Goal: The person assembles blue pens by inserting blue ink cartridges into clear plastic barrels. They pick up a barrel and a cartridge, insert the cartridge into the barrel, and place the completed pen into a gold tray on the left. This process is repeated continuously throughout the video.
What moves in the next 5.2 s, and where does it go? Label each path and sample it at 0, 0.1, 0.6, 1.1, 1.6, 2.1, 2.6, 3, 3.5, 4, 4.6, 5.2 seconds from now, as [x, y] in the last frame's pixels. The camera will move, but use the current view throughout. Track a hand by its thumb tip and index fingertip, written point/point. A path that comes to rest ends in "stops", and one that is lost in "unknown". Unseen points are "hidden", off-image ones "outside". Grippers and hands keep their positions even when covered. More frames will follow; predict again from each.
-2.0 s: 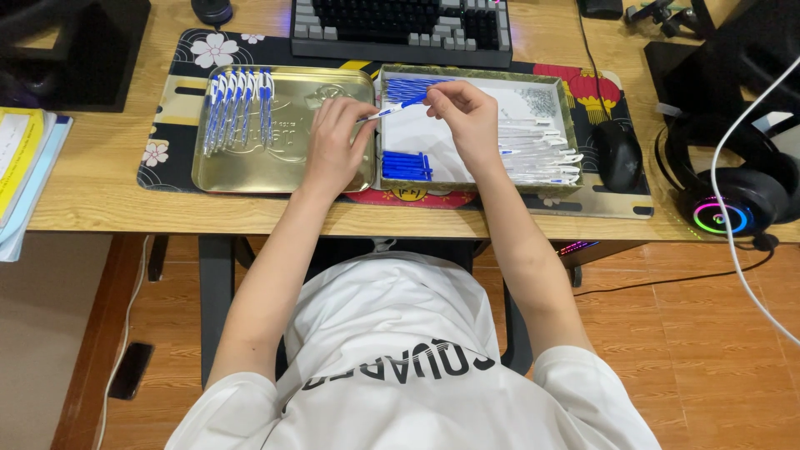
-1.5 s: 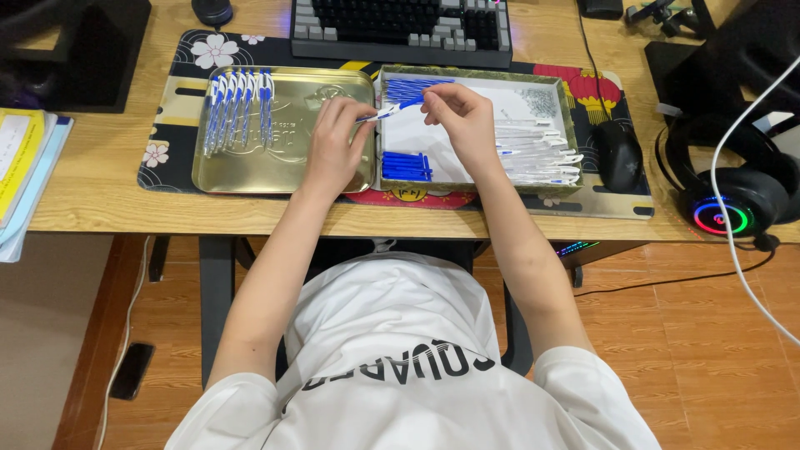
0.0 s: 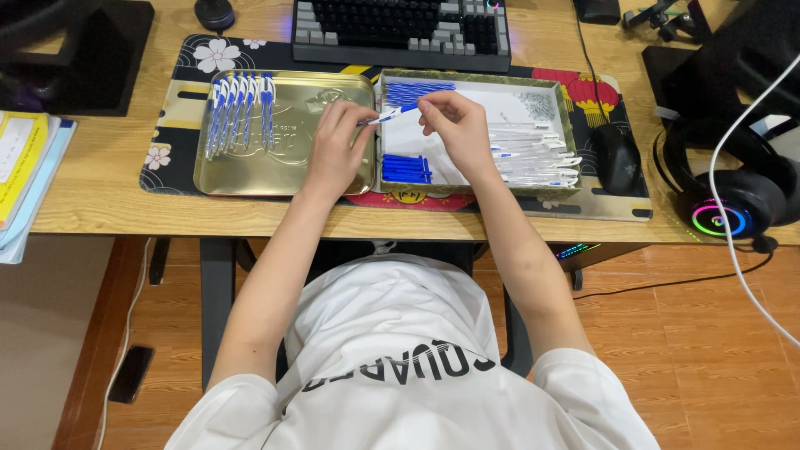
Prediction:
clear pen barrel with white clip: [370, 121] [369, 121] [372, 125] [372, 123] [367, 125] [368, 128] [370, 131] [378, 140] [377, 139] [375, 132] stops
left hand: [372, 125]/[376, 116] [373, 125]/[377, 117] [375, 127]/[379, 120] [377, 126]/[372, 100] [377, 130]/[369, 98] [380, 133]/[377, 122] [381, 136]/[378, 128] [387, 143]/[377, 104] [387, 142]/[375, 98] [385, 139]/[383, 116] [384, 138]/[383, 129] [385, 137]/[384, 123]
right hand: [421, 104]/[417, 97] [420, 106]/[417, 100] [413, 115]/[410, 111] [414, 117]/[410, 115] [407, 127]/[404, 125] [406, 132]/[429, 168] [421, 127]/[430, 164] [431, 141]/[417, 131] [424, 150]/[413, 133] [418, 149]/[429, 180] [405, 177]/[422, 204] [423, 161]/[417, 126]

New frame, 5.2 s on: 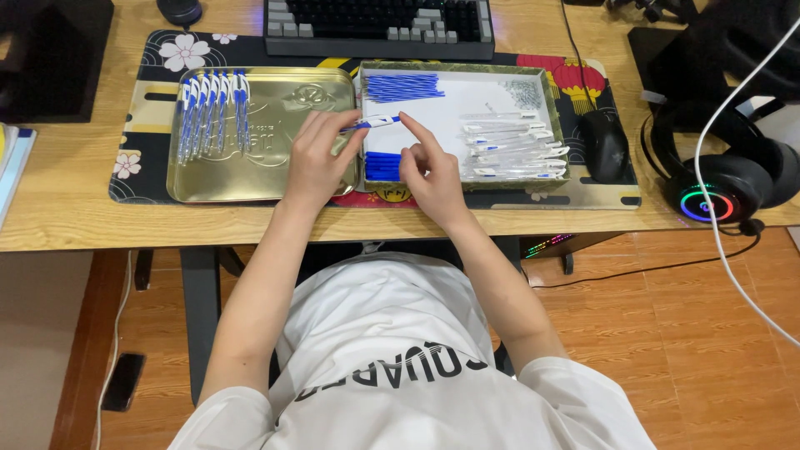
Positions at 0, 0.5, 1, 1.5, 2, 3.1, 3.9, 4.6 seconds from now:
clear pen barrel with white clip: [355, 125] [354, 125] [354, 124] [355, 131] [352, 133] [242, 77] [245, 108] [243, 109]
left hand: [367, 129]/[364, 115] [367, 127]/[364, 115] [363, 127]/[358, 117] [371, 132]/[365, 121] [372, 130]/[367, 116] [250, 85]/[254, 68] [246, 98]/[247, 102] [337, 106]/[341, 106]
right hand: [408, 152]/[400, 117] [408, 158]/[405, 127] [366, 202]/[369, 208] [387, 182]/[398, 127] [389, 183]/[398, 128] [366, 201]/[377, 218] [378, 195]/[378, 207] [490, 115]/[483, 113]

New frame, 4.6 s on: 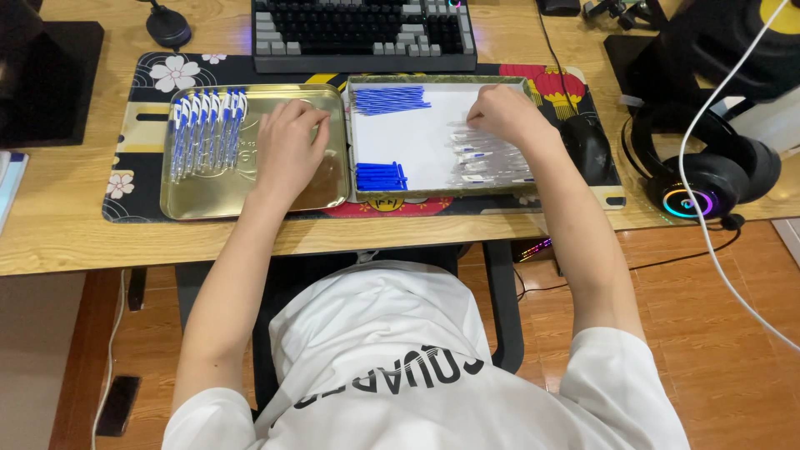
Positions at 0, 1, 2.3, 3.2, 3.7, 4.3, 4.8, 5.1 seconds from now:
clear pen barrel with white clip: [485, 127] [397, 126] [359, 180] [370, 198] [366, 200] [363, 192] [356, 183] [356, 186]
left hand: [325, 121]/[329, 121] [378, 140]/[377, 124] [374, 183]/[381, 162] [384, 199]/[390, 183] [385, 201]/[385, 183] [375, 194]/[373, 182] [366, 187]/[361, 178] [366, 189]/[360, 179]
right hand: [475, 124]/[469, 122] [431, 116]/[427, 112] [426, 166]/[424, 159] [404, 194]/[400, 186] [398, 195]/[392, 184] [406, 188]/[402, 173] [401, 111]/[398, 105] [408, 102]/[406, 103]

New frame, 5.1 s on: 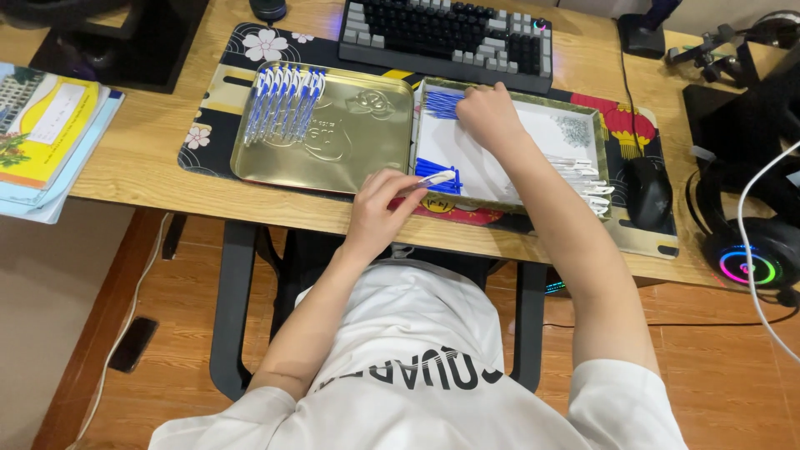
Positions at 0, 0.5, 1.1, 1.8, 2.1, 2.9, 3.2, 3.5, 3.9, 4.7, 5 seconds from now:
blue ink cartridge: [458, 105] [465, 95] [514, 183] [520, 128] [515, 121] [483, 135] [463, 148] [449, 159] [451, 153] hidden hidden
right hand: [472, 116]/[470, 116] [479, 112]/[474, 106] [507, 186]/[510, 177] [526, 125]/[530, 104] [523, 113]/[534, 93] [487, 129]/[497, 109] [476, 138]/[474, 132] [462, 148]/[462, 142] [455, 151]/[455, 142] [446, 158]/[444, 150] [436, 172]/[436, 167]

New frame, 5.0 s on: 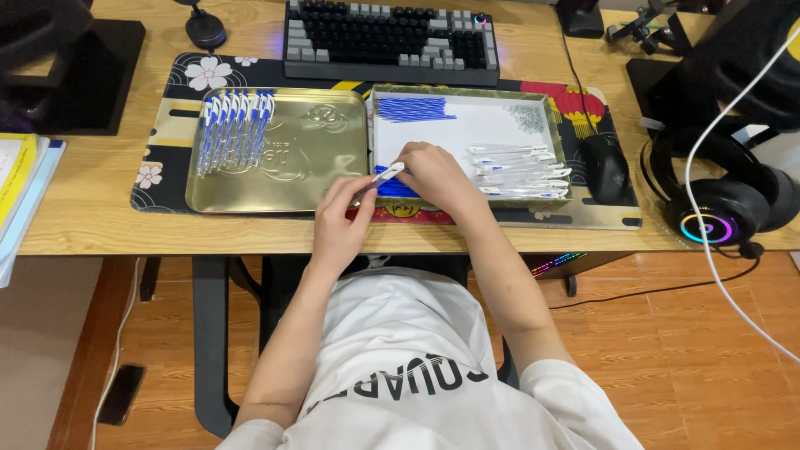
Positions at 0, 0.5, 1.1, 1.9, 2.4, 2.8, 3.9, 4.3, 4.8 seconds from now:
blue pen plunger: hidden [406, 165] [423, 130] [421, 150] [414, 154] [410, 157] [414, 175] hidden hidden
right hand: [399, 175]/[399, 169] [400, 168]/[393, 157] [425, 142]/[419, 123] [422, 150]/[422, 139] [411, 155]/[408, 148] [409, 160]/[408, 143] [410, 186]/[407, 175] [430, 185]/[419, 172] [431, 196]/[417, 182]

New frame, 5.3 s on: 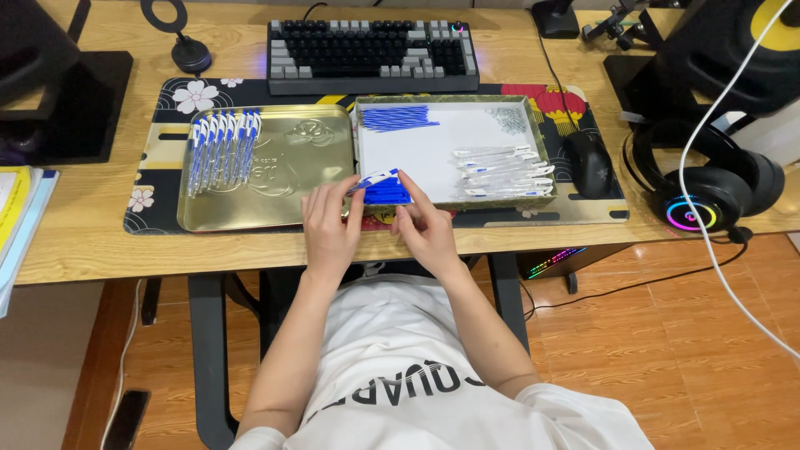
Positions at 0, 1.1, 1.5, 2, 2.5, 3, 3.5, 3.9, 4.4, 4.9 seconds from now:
clear pen barrel with white clip: [356, 188] [357, 170] [353, 167] [233, 120] [255, 145] [252, 146] stops
clear pen barrel with white clip: hidden hidden hidden hidden hidden [482, 155] [485, 152] [462, 129] [383, 167] [329, 172]
left hand: [361, 188]/[358, 178] [369, 172]/[361, 162] [357, 168]/[355, 157] [235, 128]/[234, 111] [270, 137]/[263, 139] [284, 137]/[281, 133] [282, 138]/[296, 132] [304, 144]/[317, 139] [366, 167]/[391, 190] [333, 163]/[344, 158]
right hand: [400, 209]/[399, 173] [389, 217]/[387, 234] [387, 216]/[395, 241] [390, 217]/[382, 229] [390, 215]/[384, 227] [466, 145]/[463, 148] [479, 150]/[470, 150] [460, 133]/[456, 128] [394, 172]/[380, 162] [475, 116]/[467, 115]

